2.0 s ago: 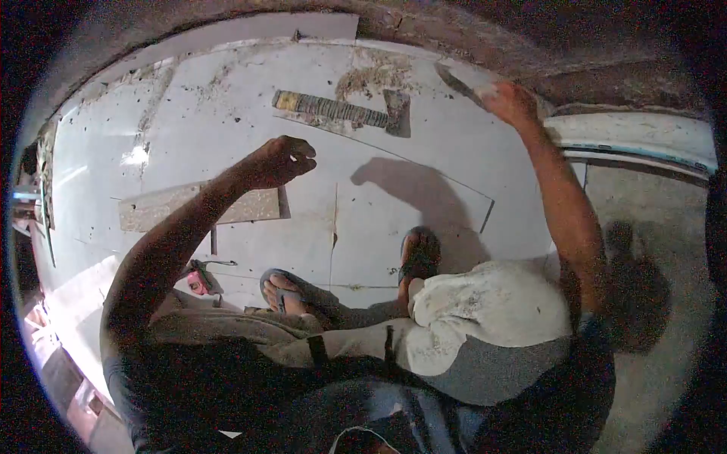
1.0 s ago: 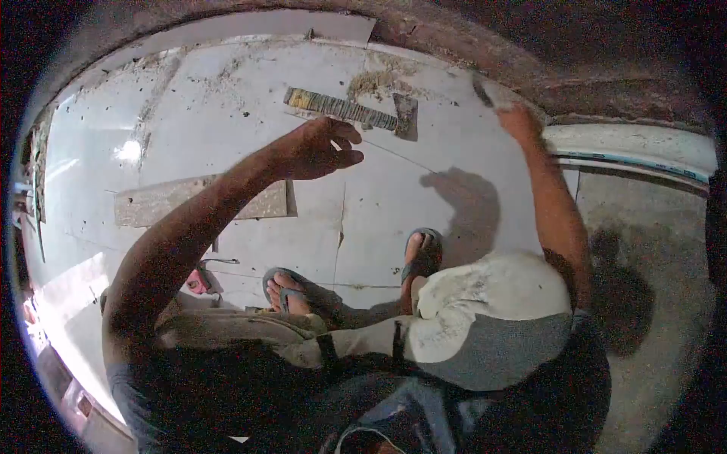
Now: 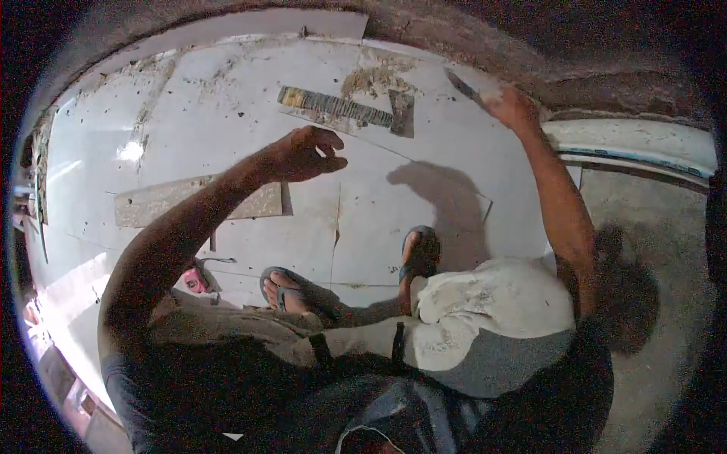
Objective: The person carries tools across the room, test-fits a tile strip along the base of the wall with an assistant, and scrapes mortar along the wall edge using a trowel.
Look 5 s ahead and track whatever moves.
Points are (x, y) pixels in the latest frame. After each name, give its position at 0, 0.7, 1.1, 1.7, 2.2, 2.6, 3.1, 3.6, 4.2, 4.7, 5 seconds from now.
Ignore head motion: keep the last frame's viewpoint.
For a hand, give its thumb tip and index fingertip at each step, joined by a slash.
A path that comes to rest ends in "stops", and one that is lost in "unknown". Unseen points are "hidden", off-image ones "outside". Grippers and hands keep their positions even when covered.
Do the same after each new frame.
pointed steel trowel: (473, 93) (469, 99) (420, 79) (404, 71) (401, 77) (387, 70) (418, 75) (391, 66) (540, 124) (545, 127) (549, 126)
left hand: (343, 167)/(337, 152) (353, 165)/(347, 144) (368, 178)/(361, 160) (350, 169)/(342, 155) (344, 171)/(336, 156) (347, 174)/(341, 158) (343, 169)/(337, 156) (355, 145)/(345, 131) (344, 173)/(341, 159) (347, 166)/(346, 156) (344, 167)/(341, 157)
right hand: (483, 101)/(498, 92) (483, 109)/(499, 104) (436, 87)/(449, 80) (410, 81)/(422, 73) (418, 83)/(439, 74) (399, 82)/(415, 74) (425, 80)/(439, 75) (404, 71)/(421, 60) (524, 127)/(531, 126) (541, 134)/(548, 139) (547, 134)/(553, 136)

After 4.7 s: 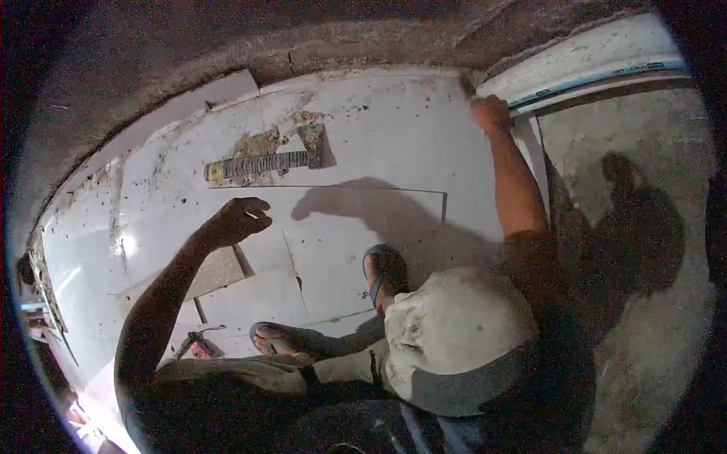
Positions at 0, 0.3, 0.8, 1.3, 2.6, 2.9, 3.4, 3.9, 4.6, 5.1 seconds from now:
pointed steel trowel: (471, 93) (474, 91) (372, 94) (325, 111) (367, 123) (416, 121) (338, 83) (323, 79) (284, 117) (280, 163)
left hand: (266, 224)/(267, 213) (265, 225)/(263, 215) (271, 224)/(272, 209) (256, 232)/(252, 219) (236, 235)/(236, 227) (245, 229)/(243, 221) (228, 250)/(225, 242) (216, 284)/(212, 275) (218, 286)/(213, 280) (224, 285)/(218, 276)
right hand: (469, 103)/(481, 104) (475, 100)/(483, 99) (388, 100)/(407, 97) (346, 113)/(356, 100) (383, 148)/(392, 150) (416, 152)/(432, 139) (366, 102)/(361, 80) (349, 95)/(343, 73) (322, 120)/(310, 101) (307, 181)/(300, 159)

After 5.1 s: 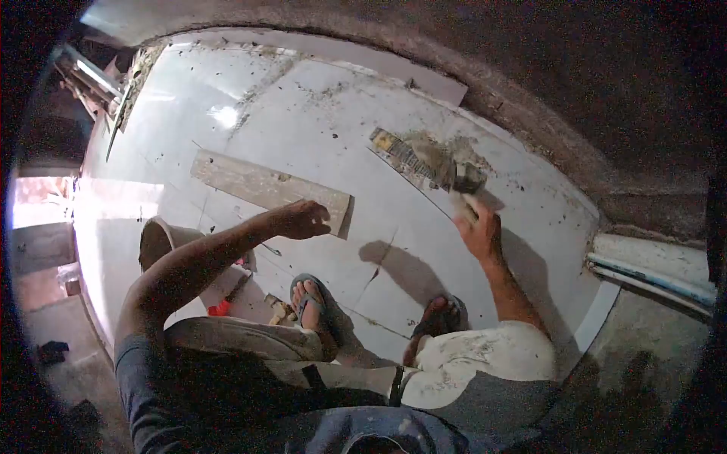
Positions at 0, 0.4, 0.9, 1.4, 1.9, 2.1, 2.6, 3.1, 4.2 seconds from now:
pointed steel trowel: (450, 184) (483, 132) (478, 108) (456, 195) (520, 388) outside outside outside (478, 449)
left hand: (327, 231)/(325, 219) (344, 230)/(343, 226) (335, 235)/(333, 224) (359, 211)/(363, 198) (363, 158)/(376, 144) (378, 172)/(387, 167) (411, 183)/(409, 178) (407, 180)/(406, 176) (402, 176)/(408, 170)
right hand: (460, 215)/(466, 194) (492, 160)/(499, 134) (488, 133)/(492, 108) (465, 229)/(462, 222) (478, 430)/(487, 428) outside outside (440, 442)/(448, 450) (471, 449)/(478, 451)

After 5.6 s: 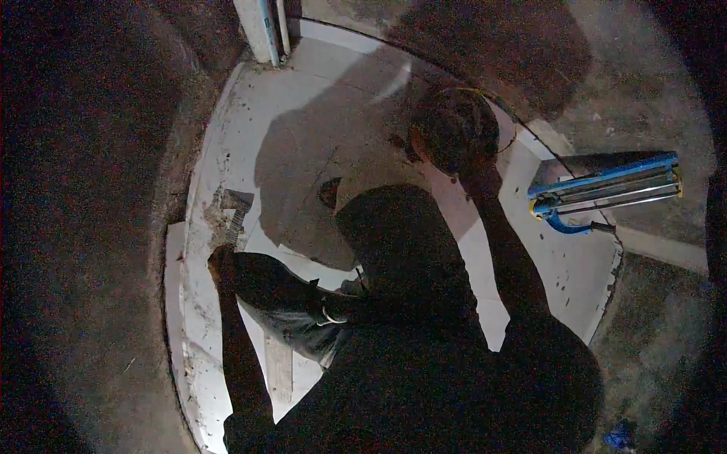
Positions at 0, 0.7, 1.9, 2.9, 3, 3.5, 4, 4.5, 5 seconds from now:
pointed steel trowel: (466, 145) (484, 141) (490, 139) (501, 191) (493, 177) (505, 172) (459, 158) (484, 152) (478, 136)
right hand: (463, 167)/(471, 159) (485, 153)/(496, 149) (492, 157)/(499, 159) (490, 220)/(497, 211) (478, 207)/(487, 195) (518, 200)/(518, 179) (458, 173)/(455, 179) (488, 158)/(489, 159) (473, 140)/(481, 140)

